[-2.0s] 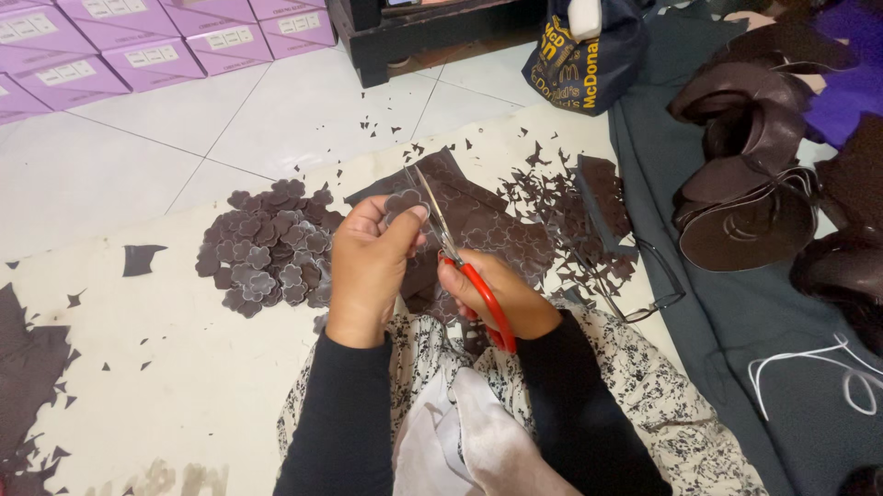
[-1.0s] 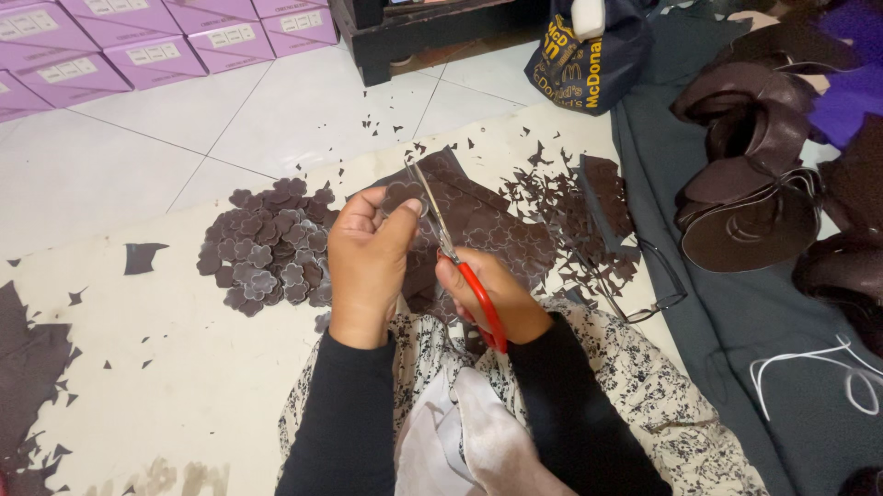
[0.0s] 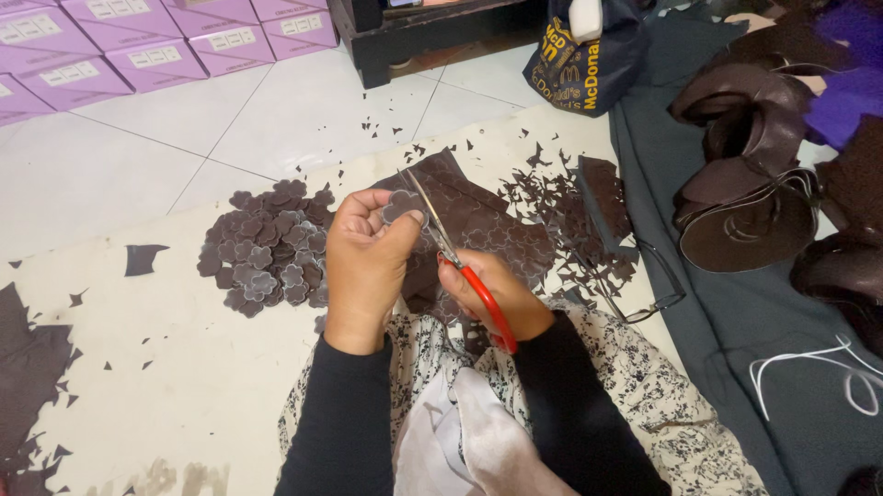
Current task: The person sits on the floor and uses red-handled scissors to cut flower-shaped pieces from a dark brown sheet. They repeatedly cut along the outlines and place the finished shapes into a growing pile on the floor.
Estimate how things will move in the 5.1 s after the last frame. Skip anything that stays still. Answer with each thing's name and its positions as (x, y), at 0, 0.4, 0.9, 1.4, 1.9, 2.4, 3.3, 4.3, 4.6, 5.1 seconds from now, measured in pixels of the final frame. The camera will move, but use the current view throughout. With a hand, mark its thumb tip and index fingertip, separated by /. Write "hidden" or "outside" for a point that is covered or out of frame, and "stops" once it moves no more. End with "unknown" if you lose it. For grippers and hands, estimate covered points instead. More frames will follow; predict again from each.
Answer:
left hand: (414, 212)/(400, 198) (416, 215)/(398, 197) (414, 212)/(398, 196) (414, 206)/(399, 194) (417, 212)/(404, 197) (423, 215)/(412, 210) (417, 207)/(414, 204) (414, 208)/(418, 207) stops

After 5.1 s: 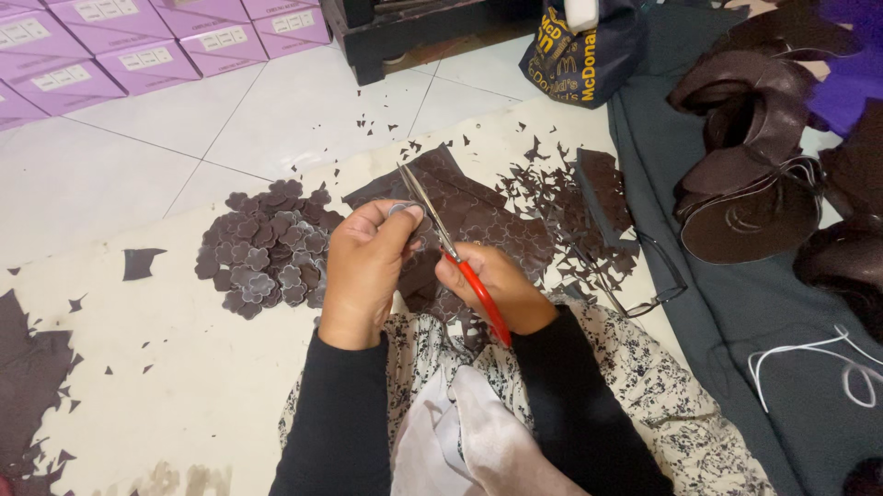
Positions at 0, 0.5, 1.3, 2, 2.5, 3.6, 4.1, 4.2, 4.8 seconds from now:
red-handled scissors: (454, 255) (466, 262) (471, 259) (530, 226) (517, 239) (498, 250) (505, 239) (509, 233) (546, 224)
small brown flower cutout: (402, 211) (413, 218) (408, 217) (421, 210) (311, 227) hidden hidden hidden hidden
brown piece with flower outlines: hidden hidden hidden hidden hidden hidden (447, 234) (451, 229) (456, 213)
left hand: (412, 211)/(417, 211) (422, 218)/(426, 221) (417, 216)/(421, 223) (414, 224)/(413, 189) (313, 230)/(316, 231) (418, 265)/(418, 258) (446, 236)/(455, 244) (452, 233)/(454, 247) (469, 230)/(477, 234)
right hand: (439, 267)/(450, 285) (450, 275)/(460, 290) (458, 266)/(475, 293) (503, 227)/(512, 259) (492, 245)/(510, 266) (476, 261)/(501, 277) (479, 249)/(485, 258) (477, 247)/(484, 250) (501, 241)/(502, 240)

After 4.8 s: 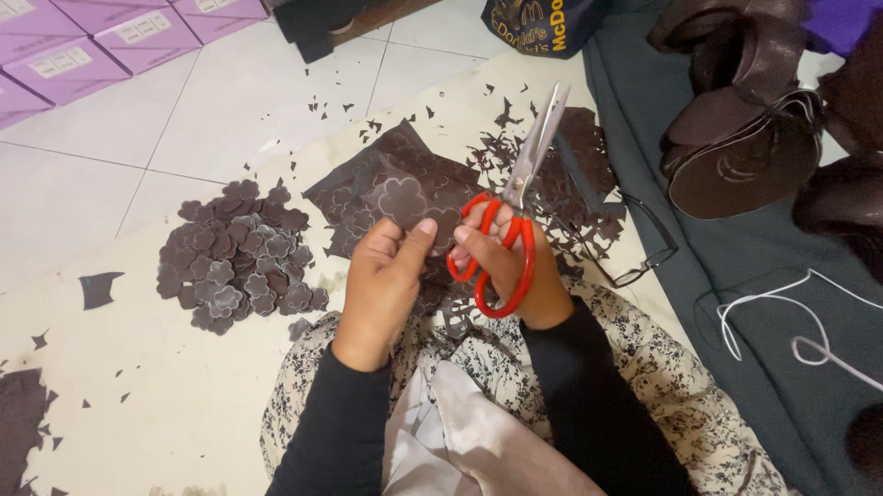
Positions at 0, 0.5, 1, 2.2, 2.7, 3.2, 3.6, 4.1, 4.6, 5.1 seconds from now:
red-handled scissors: (512, 208) (523, 210) (445, 248) (436, 272) stops
brown piece with flower outlines: (411, 207) (450, 227) (382, 183) (391, 195) (389, 196) (386, 196) (380, 191) (375, 187) (379, 196) (378, 197)
left hand: (428, 224)/(438, 227) (444, 254)/(444, 253) (366, 214)/(369, 207) (381, 224)/(375, 218) (379, 226)/(373, 220) (375, 222)/(364, 213) (376, 222)/(361, 224) (378, 221)/(363, 226) (371, 227)/(354, 222) (369, 228)/(355, 225)
right hand: (465, 233)/(467, 230) (468, 235)/(476, 227) (417, 286)/(436, 274) (416, 292)/(429, 293) (416, 297)/(430, 300) (413, 292)/(434, 293) (411, 287)/(427, 292) (407, 283)/(407, 287) (414, 289)/(436, 297) (413, 286)/(433, 301)

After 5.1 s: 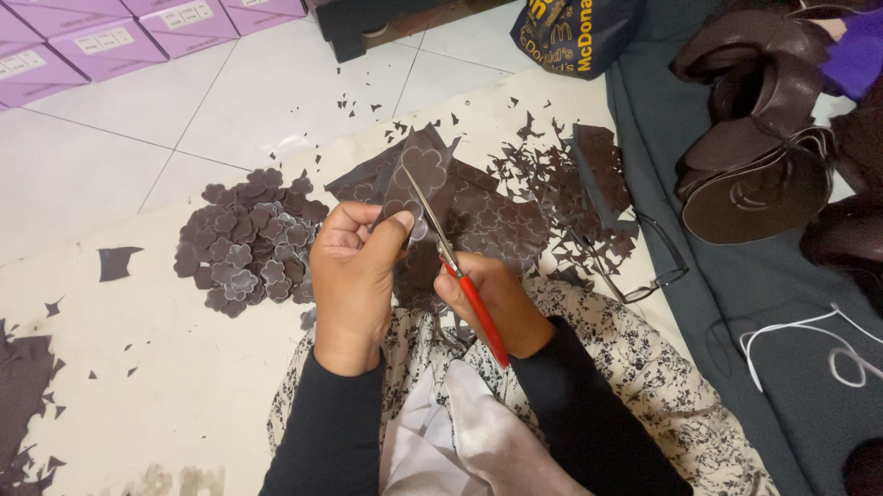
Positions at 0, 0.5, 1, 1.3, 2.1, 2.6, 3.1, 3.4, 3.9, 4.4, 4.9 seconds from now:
brown piece with flower outlines: (413, 190) (420, 190) (424, 193) (421, 198) (416, 205) (396, 213) (398, 209) (409, 208) (408, 211) (419, 210) (403, 209)
left hand: (401, 219)/(387, 215) (410, 220)/(394, 218) (412, 208)/(414, 203) (410, 214)/(414, 207) (414, 219)/(423, 208) (405, 225)/(417, 216) (409, 220)/(416, 226) (418, 219)/(423, 225) (414, 216)/(422, 221) (422, 215)/(442, 214) (408, 214)/(421, 210)
right hand: (437, 279)/(453, 297) (447, 282)/(460, 299) (443, 280)/(455, 293) (444, 280)/(460, 295) (446, 279)/(459, 291) (449, 287)/(467, 306) (448, 286)/(465, 300) (454, 280)/(463, 295) (448, 281)/(457, 294) (452, 269)/(454, 290) (438, 274)/(461, 294)

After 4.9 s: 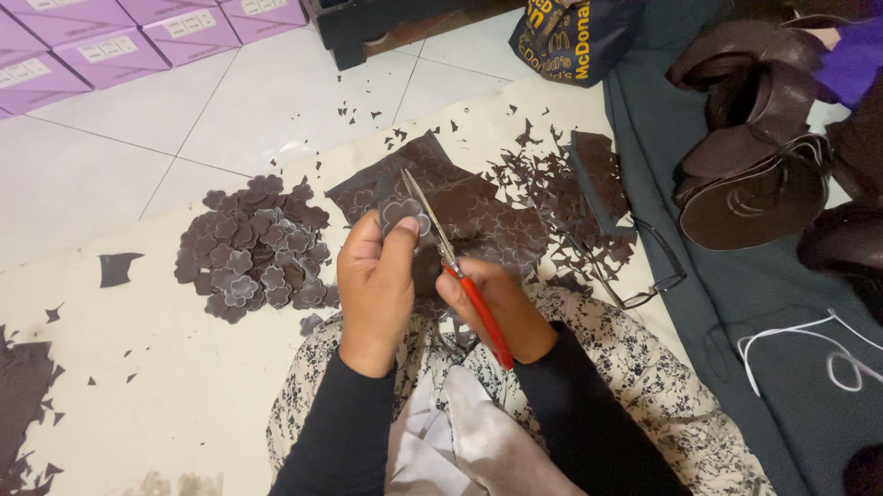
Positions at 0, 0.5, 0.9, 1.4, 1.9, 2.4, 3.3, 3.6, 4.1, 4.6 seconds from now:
red-handled scissors: (455, 269) (457, 269) (454, 271) (454, 269) (474, 259) (442, 276) (445, 275) (448, 279) (452, 278) (462, 269)
brown piece with flower outlines: (403, 216) (404, 217) (399, 217) (398, 213) (409, 223) (387, 216) (390, 219) (386, 221) (394, 222) (412, 215)
left hand: (408, 221)/(421, 218) (407, 225)/(418, 224) (402, 222)/(412, 225) (397, 215)/(409, 213) (410, 227)/(408, 210) (391, 217)/(377, 196) (393, 220)/(369, 202) (390, 222)/(358, 200) (402, 227)/(363, 204) (422, 229)/(427, 229)
right hand: (437, 281)/(460, 300) (439, 281)/(462, 303) (440, 287)/(450, 305) (437, 281)/(462, 304) (455, 270)/(453, 287) (422, 304)/(434, 304) (431, 287)/(450, 308) (432, 294)/(455, 310) (437, 299)/(450, 305) (445, 282)/(447, 296)

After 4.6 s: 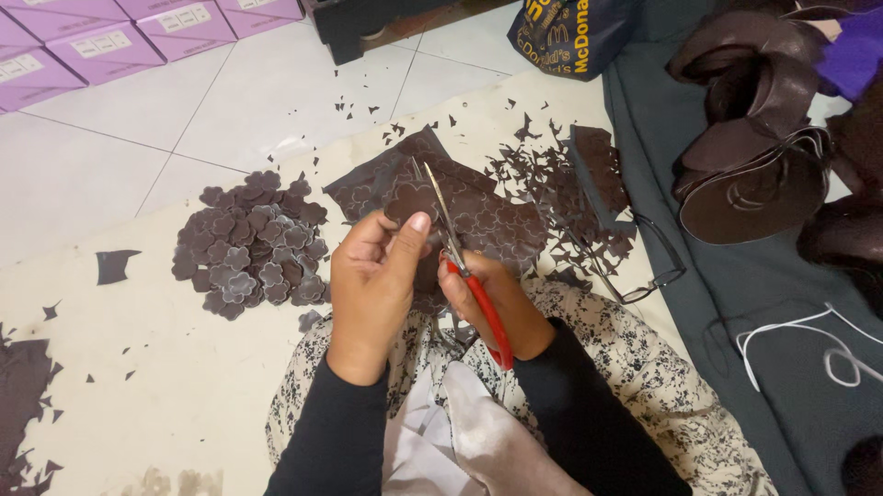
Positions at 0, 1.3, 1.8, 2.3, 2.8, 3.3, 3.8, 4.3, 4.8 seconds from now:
brown piece with flower outlines: (410, 209) (411, 215) (413, 219) (411, 214) (390, 221) (391, 227) (393, 218) (385, 224) (393, 211)
left hand: (420, 224)/(425, 224) (418, 227)/(425, 228) (412, 223)/(409, 219) (411, 216)/(409, 210) (396, 217)/(401, 219) (396, 225)/(404, 225) (407, 224)/(414, 217) (399, 226)/(404, 221) (402, 215)/(412, 217)
right hand: (443, 278)/(446, 291) (446, 287)/(452, 296) (444, 282)/(449, 300) (438, 270)/(452, 294) (431, 283)/(456, 301) (434, 288)/(455, 305) (436, 285)/(458, 301) (435, 286)/(458, 305) (429, 283)/(445, 297)

